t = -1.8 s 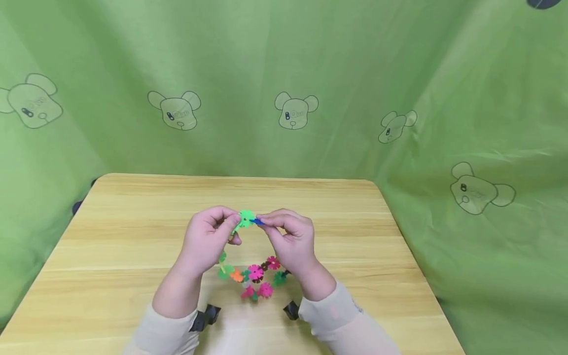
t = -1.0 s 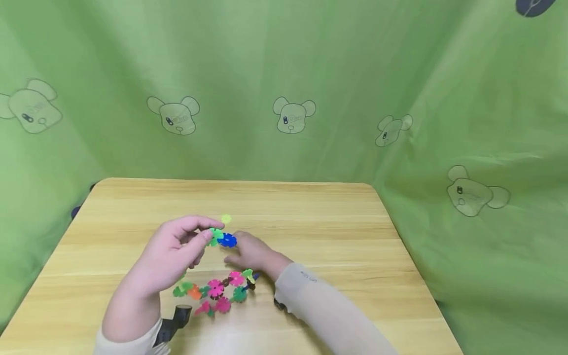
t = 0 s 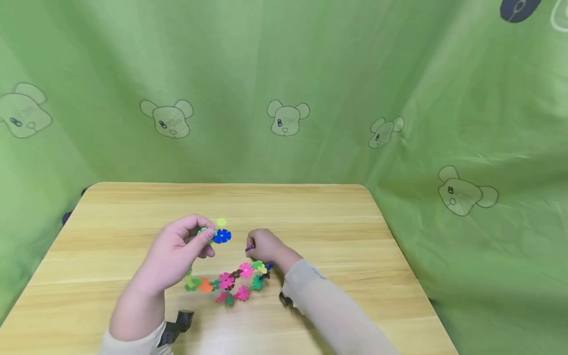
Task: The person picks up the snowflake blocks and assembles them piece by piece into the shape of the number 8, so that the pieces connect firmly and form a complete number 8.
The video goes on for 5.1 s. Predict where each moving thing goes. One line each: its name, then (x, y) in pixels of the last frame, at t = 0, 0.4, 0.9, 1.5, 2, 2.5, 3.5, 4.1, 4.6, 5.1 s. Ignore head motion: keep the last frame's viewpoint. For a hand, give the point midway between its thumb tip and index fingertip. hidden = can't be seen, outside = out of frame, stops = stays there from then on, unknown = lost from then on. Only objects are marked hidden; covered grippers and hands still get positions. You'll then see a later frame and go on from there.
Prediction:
multicolored snowflake block assembly: (225, 272) (233, 265) (236, 265) (239, 265) (244, 267) (227, 266) (218, 266) (218, 267) (235, 270) (238, 271)
purple snowflake block: (249, 249) (255, 217) (250, 229) (253, 229) (250, 230) (234, 232) (222, 230) (220, 231) (229, 231) (232, 230)
yellow snowflake block: (221, 222) (221, 222) (221, 222) (221, 222) (221, 222) (221, 222) (221, 222) (257, 233) (259, 219) (256, 223)
left hand: (232, 232) (239, 228) (244, 230) (246, 230) (248, 228) (240, 229) (229, 227) (229, 230) (239, 230) (240, 232)
right hand: (261, 250) (270, 217) (266, 228) (272, 228) (266, 230) (261, 215) (241, 231) (268, 236) (265, 229) (264, 236)

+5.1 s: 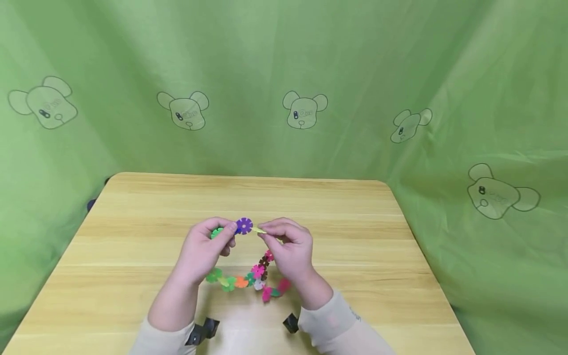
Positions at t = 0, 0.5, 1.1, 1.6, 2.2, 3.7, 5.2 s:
multicolored snowflake block assembly: (249, 267) (254, 268) (256, 269) (259, 272) (263, 272) (270, 254) (268, 262)
purple snowflake block: (244, 226) (245, 232) (247, 234) (249, 236) (254, 236) (252, 240) (252, 249)
yellow snowflake block: (259, 230) (262, 237) (262, 239) (264, 240) (276, 240) (268, 242) (266, 254)
left hand: (252, 228) (255, 231) (256, 233) (260, 236) (264, 235) (273, 243) (274, 251)
right hand: (276, 233) (280, 239) (282, 240) (282, 241) (288, 236) (287, 255) (282, 264)

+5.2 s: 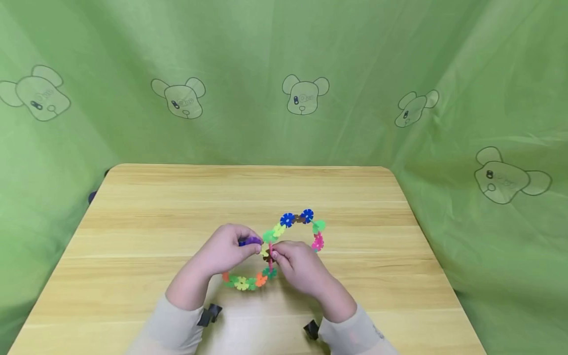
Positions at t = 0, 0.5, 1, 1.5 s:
multicolored snowflake block assembly: (270, 252) (282, 232) (271, 242) (270, 253)
purple snowflake block: (254, 241) (289, 210) (290, 231) (285, 239)
yellow snowflake block: (264, 249) (288, 221) hidden hidden
left hand: (276, 242) (265, 226) (272, 222) (272, 240)
right hand: (285, 254) (298, 240) (278, 252) (278, 257)

